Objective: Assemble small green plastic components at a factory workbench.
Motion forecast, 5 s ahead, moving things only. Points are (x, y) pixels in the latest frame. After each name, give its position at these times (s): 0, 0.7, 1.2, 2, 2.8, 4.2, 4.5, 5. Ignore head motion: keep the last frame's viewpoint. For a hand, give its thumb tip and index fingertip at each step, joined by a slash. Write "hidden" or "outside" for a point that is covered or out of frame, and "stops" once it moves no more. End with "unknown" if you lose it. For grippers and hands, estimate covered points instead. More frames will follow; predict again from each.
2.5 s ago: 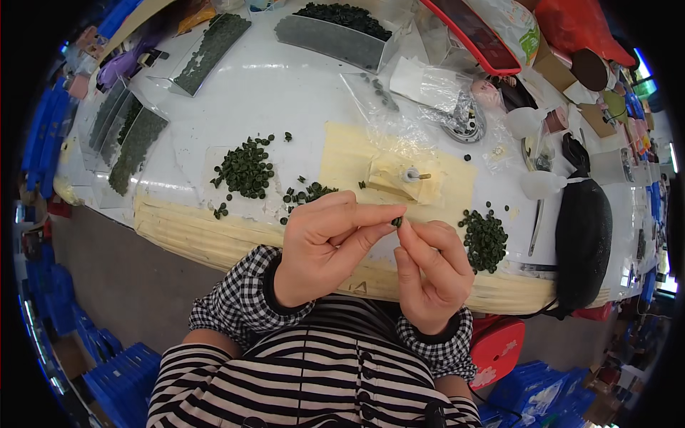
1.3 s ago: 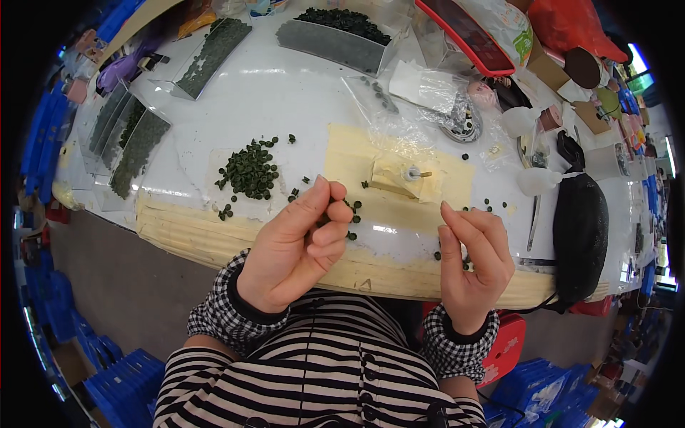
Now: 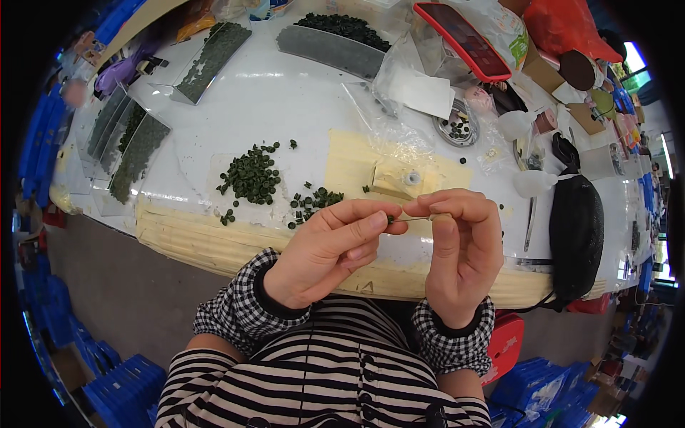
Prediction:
thin glue needle with tan handle: (420, 218) (432, 200) (423, 171) stops
small green plastic component: (391, 219) (388, 217) (379, 218) (372, 217) (395, 241) stops
left hand: (374, 215)/(396, 208) (371, 214)/(392, 204) (363, 214)/(381, 207) (358, 216)/(375, 211) (390, 253)/(393, 230) (384, 246)/(391, 225) (382, 247)/(387, 229) (384, 248)/(391, 233)
right hand: (433, 216)/(433, 204) (457, 198)/(458, 190) (455, 198)/(461, 187) (447, 239)/(452, 235) (400, 245)/(402, 234) (395, 262)/(399, 235) (395, 265)/(399, 237) (394, 259)/(399, 238)

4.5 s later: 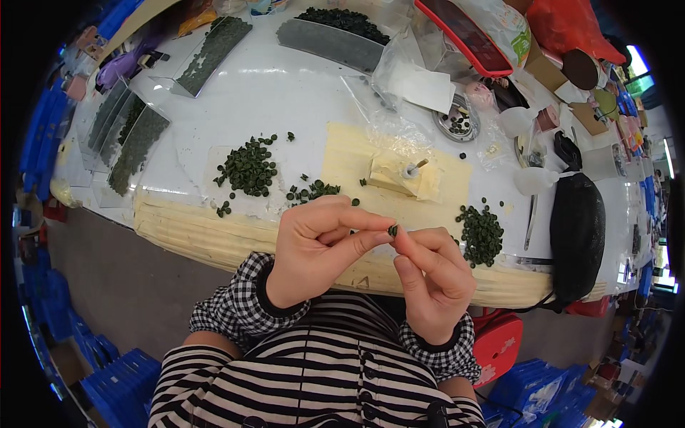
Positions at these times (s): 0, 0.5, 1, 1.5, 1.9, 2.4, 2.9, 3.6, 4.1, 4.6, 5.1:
left hand: (379, 242)/(384, 223) (381, 242)/(388, 226) (383, 244)/(389, 229) (380, 246)/(386, 230) (380, 246)/(386, 230) (381, 244)/(387, 228) (380, 243)/(385, 224) (375, 246)/(394, 227) (380, 245)/(391, 225) (383, 248)/(394, 225) (386, 253)/(402, 230)

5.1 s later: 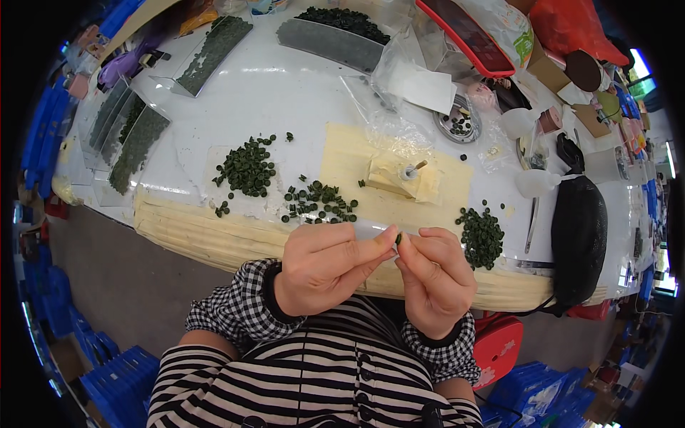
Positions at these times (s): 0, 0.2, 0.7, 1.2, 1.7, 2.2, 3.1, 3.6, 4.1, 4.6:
left hand: (384, 255)/(399, 232) (382, 254)/(398, 232) (377, 248)/(384, 230) (381, 250)/(386, 228) (377, 246)/(382, 227) (321, 205)/(319, 188) (353, 202)/(384, 200) (363, 216)/(375, 237) (353, 186)/(381, 188) (380, 239)/(388, 217)
right hand: (393, 259)/(397, 239) (393, 259)/(397, 239) (390, 256)/(394, 236) (392, 250)/(396, 232) (390, 247)/(395, 227) (398, 244)/(406, 220) (411, 227)/(415, 202) (383, 243)/(388, 230) (403, 227)/(411, 224) (404, 228)/(410, 224)

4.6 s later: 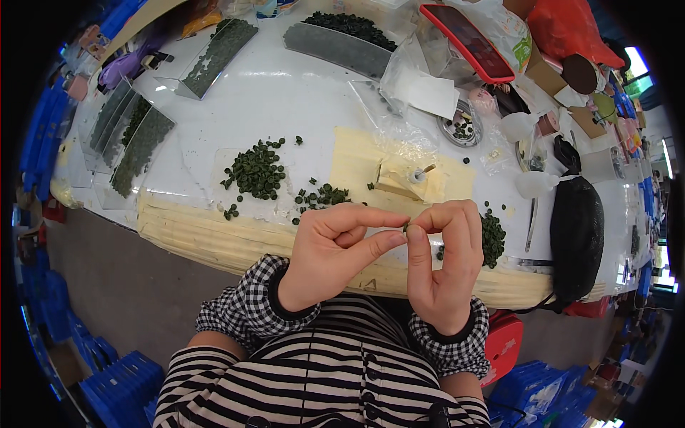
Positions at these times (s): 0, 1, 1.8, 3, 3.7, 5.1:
thin glue needle with tan handle: (428, 168) (453, 201) (442, 199) (430, 171) stops
small green plastic component: (407, 227) (391, 215) (390, 217) (381, 216) (393, 232) (399, 236)
left hand: (390, 240)/(397, 218) (377, 226)/(390, 208) (378, 226)/(391, 210) (378, 226)/(384, 208) (386, 241)/(391, 216) (378, 241)/(397, 218)
right hand: (414, 229)/(420, 224) (468, 198)/(478, 195) (465, 192)/(461, 188) (456, 237)/(461, 232) (411, 244)/(412, 226) (403, 252)/(406, 231)

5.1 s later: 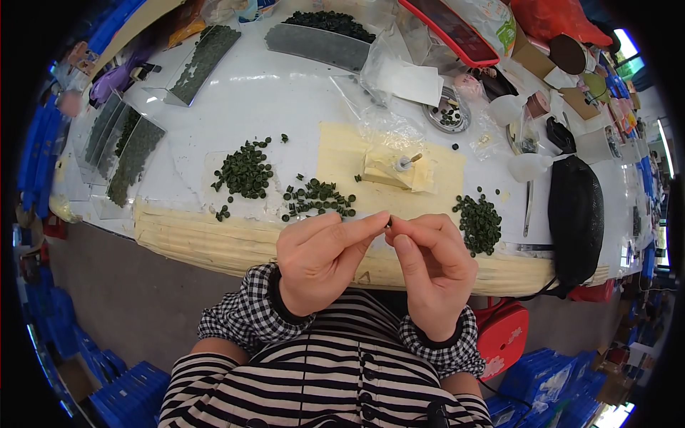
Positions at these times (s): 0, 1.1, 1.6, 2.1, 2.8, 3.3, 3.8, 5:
small green plastic component: (387, 226) (386, 225) (390, 230) (389, 238) (390, 239) (389, 238) (387, 243) (389, 244)
small green plastic disc: (391, 223) (389, 224) (393, 230) (392, 237) (392, 239) (392, 237) (389, 243) (391, 243)
left hand: (367, 232)/(383, 208) (375, 232)/(382, 215) (376, 238)/(380, 222) (377, 246)/(379, 232) (379, 247)/(383, 230) (376, 244)/(383, 229) (377, 249)/(382, 233) (378, 251)/(385, 233)
right hand: (393, 242)/(394, 220) (389, 251)/(390, 223) (389, 251)/(392, 226) (391, 256)/(388, 239) (389, 255)/(388, 239) (388, 256)/(389, 236) (386, 262)/(387, 242) (391, 262)/(391, 244)

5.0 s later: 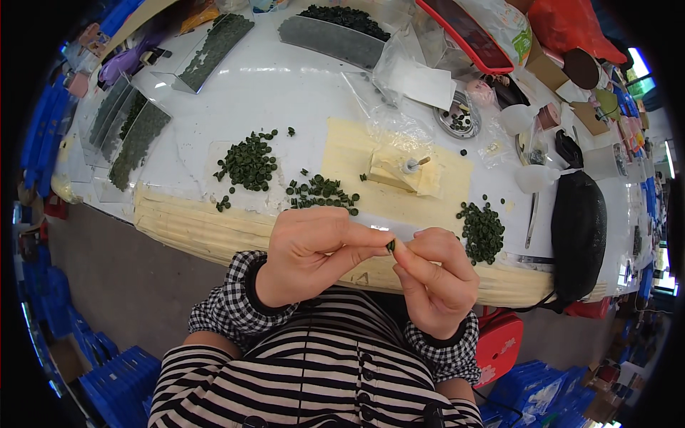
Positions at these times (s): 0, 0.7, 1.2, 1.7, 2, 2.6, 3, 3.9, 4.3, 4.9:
left hand: (379, 252)/(388, 235) (381, 247)/(391, 227) (383, 252)/(386, 234) (381, 250)/(385, 235) (382, 250)/(388, 229) (381, 243)/(393, 218) (381, 246)/(386, 223) (382, 250)/(380, 231) (381, 252)/(382, 228) (377, 247)/(394, 219)
right hand: (391, 265)/(392, 247) (393, 259)/(396, 238) (395, 256)/(399, 231) (395, 256)/(398, 231) (395, 258)/(398, 233) (391, 260)/(397, 235) (393, 257)/(396, 230) (391, 257)/(394, 230) (391, 261)/(394, 235) (391, 265)/(393, 239)

